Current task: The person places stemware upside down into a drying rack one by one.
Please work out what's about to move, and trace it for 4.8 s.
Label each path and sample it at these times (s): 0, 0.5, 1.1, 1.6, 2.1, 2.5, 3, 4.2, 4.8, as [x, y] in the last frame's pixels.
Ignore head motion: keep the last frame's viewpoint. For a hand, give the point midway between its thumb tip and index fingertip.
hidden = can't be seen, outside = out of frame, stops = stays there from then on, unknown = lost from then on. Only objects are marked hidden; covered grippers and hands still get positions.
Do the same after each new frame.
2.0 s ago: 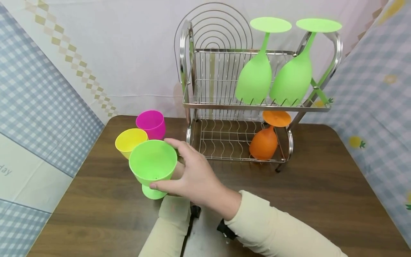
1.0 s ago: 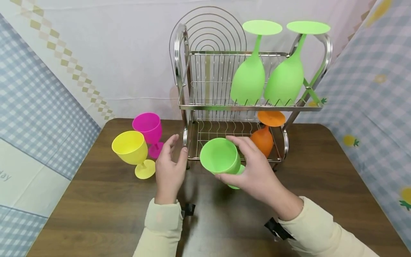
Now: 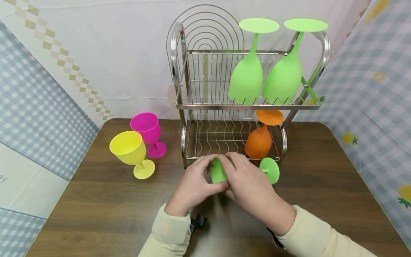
green plastic goblet: [232, 170] [233, 161] [244, 157] [243, 156] [239, 148] [234, 143] [230, 138] [234, 134] [235, 134]
left hand: [226, 170] [217, 161] [223, 162] [222, 160] [188, 143] [186, 146] stops
right hand: [224, 171] [244, 168] [250, 157] [247, 155] [239, 146] [235, 141] [228, 138] [236, 131] [239, 132]

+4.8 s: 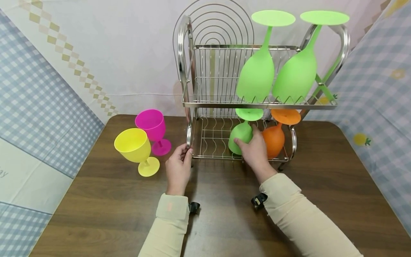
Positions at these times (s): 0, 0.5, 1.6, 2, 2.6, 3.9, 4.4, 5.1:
yellow plastic goblet: [137, 151] [137, 151] [137, 151] [137, 151] [137, 151] [163, 160] [219, 169] [236, 181]
left hand: [193, 147] [193, 147] [193, 147] [182, 153] [136, 163] [145, 154] [196, 160] [216, 172]
right hand: [246, 131] [247, 132] [252, 138] [265, 147] [282, 156] [268, 170] [239, 178] [235, 180]

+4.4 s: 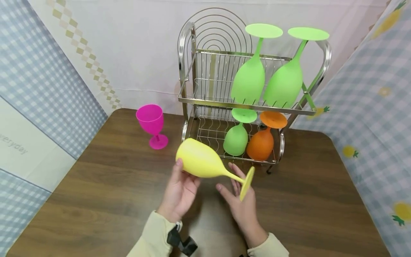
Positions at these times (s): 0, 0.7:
yellow plastic goblet: [209, 163] [224, 176]
left hand: [187, 154] [205, 167]

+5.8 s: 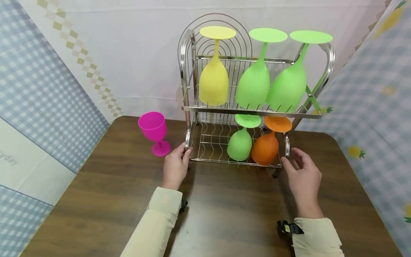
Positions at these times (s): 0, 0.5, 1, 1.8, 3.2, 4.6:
magenta plastic goblet: [154, 131] [154, 131] [154, 131] [154, 131] [150, 137] [239, 176]
left hand: [193, 148] [192, 148] [192, 148] [144, 132] [146, 127] [239, 168]

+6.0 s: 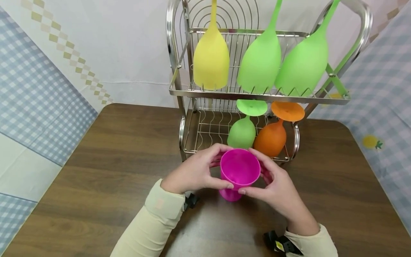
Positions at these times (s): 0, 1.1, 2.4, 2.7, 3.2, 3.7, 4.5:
magenta plastic goblet: [239, 173] [241, 175] [241, 177] [242, 182] [247, 183] [265, 172] [274, 154]
left hand: [236, 169] [186, 130] [231, 164] [244, 177] [248, 178] [242, 167] [237, 150]
right hand: [246, 169] [247, 169] [243, 176] [244, 181] [245, 182] [262, 169] [280, 160]

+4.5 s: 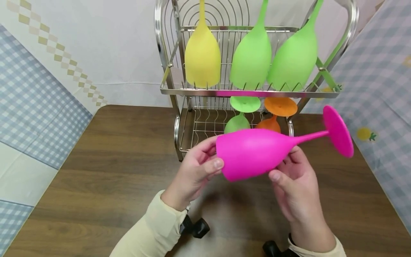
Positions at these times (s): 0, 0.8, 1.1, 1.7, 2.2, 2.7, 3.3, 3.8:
magenta plastic goblet: [266, 150] [276, 161] [276, 159] [264, 158] [255, 157] [239, 153] [212, 139] [206, 132]
left hand: [230, 148] [238, 158] [231, 149] [185, 121] [181, 125] stops
right hand: [273, 155] [272, 162] [270, 159] [259, 159] [250, 160] [236, 153] [212, 139] [207, 131]

